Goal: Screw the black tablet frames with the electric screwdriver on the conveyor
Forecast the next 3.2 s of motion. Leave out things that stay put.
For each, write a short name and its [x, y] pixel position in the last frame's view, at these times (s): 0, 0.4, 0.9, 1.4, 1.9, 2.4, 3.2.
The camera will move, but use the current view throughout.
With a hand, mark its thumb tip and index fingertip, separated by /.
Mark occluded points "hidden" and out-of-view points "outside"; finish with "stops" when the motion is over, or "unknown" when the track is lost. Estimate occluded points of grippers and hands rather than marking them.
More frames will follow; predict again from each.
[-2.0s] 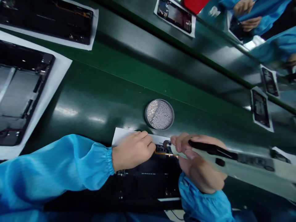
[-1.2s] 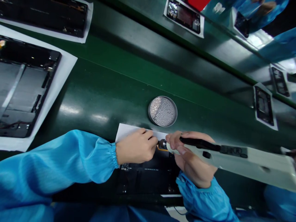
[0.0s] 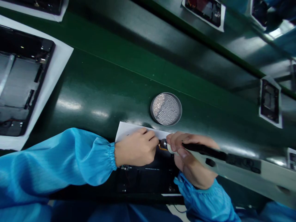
white electric screwdriver: [229, 165] [256, 133] [236, 119] [232, 118] [233, 166] [224, 165] outside
black tablet frame on white paper: [147, 171] [150, 168] [150, 168] [149, 169] [148, 169] [146, 170] [154, 166]
left hand: [156, 148]/[150, 147] [157, 152]/[156, 143] [156, 154]/[156, 145] [155, 153]/[156, 145] [155, 150]/[152, 146] [155, 149]/[152, 146] [149, 139]/[152, 135]
right hand: [178, 149]/[186, 143] [198, 123]/[216, 112] [182, 112]/[192, 103] [178, 113]/[187, 105] [185, 153]/[197, 142] [177, 150]/[186, 140] [252, 126]/[282, 118]

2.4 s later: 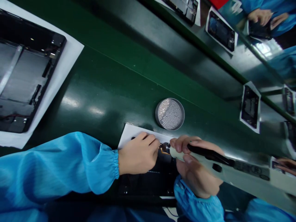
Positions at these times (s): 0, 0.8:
white electric screwdriver: [231, 171] outside
black tablet frame on white paper: [148, 173] [156, 169]
left hand: [157, 153]/[154, 149] [151, 142]/[155, 138]
right hand: [183, 155]/[194, 146] [255, 137]/[281, 132]

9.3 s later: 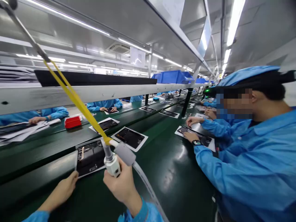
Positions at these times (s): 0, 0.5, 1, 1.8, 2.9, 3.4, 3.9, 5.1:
white electric screwdriver: hidden [118, 152] [99, 175] outside outside outside outside outside
black tablet frame on white paper: [91, 158] [86, 164] outside outside outside outside outside outside
left hand: [76, 178]/[77, 178] [69, 181]/[69, 175] outside outside outside outside outside outside

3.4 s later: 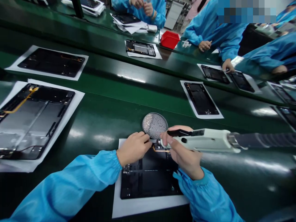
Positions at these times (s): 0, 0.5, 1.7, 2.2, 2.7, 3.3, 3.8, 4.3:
white electric screwdriver: [201, 141] [195, 140] [204, 126] [188, 122] [191, 123] [195, 124] [191, 132] [187, 139]
left hand: [149, 145]/[147, 145] [153, 157]/[149, 150] [153, 157]/[153, 145] [153, 156]/[154, 147] [155, 158]/[154, 146] [154, 158]/[153, 146] [151, 155]/[151, 146] [151, 154]/[151, 146]
right hand: [168, 137]/[170, 130] [164, 138]/[167, 131] [171, 124]/[175, 118] [162, 122]/[163, 117] unknown

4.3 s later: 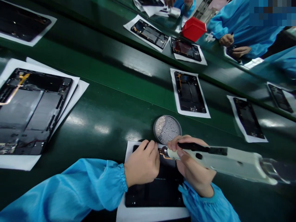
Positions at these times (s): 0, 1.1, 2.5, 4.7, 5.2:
white electric screwdriver: [217, 160] [258, 159] outside [212, 136] [226, 152]
black tablet frame on white paper: [155, 179] [159, 181] [145, 43] [102, 50] [102, 50]
black tablet frame on white paper: [190, 93] [190, 93] [190, 93] [175, 187] [176, 193]
left hand: [160, 160]/[159, 151] [158, 162]/[159, 151] [140, 81]/[139, 75] [151, 159]/[149, 160] [152, 159]/[150, 160]
right hand: [176, 148]/[180, 143] [215, 143]/[223, 136] outside [176, 133]/[179, 126] unknown

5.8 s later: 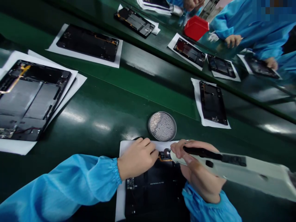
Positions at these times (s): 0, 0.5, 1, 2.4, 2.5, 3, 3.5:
white electric screwdriver: [229, 166] [228, 169] [221, 166] [212, 160] [213, 160] [213, 161] [217, 163]
left hand: [156, 155]/[154, 153] [159, 159]/[154, 159] [156, 165]/[153, 161] [157, 164]/[153, 161] [157, 162]/[153, 160] [158, 162]/[155, 157] [157, 160]/[155, 156]
right hand: [184, 153]/[190, 147] [185, 155]/[192, 149] [182, 155]/[185, 147] [177, 152]/[180, 145] [177, 152]/[181, 145] [176, 151]/[181, 146] [179, 154]/[183, 146]

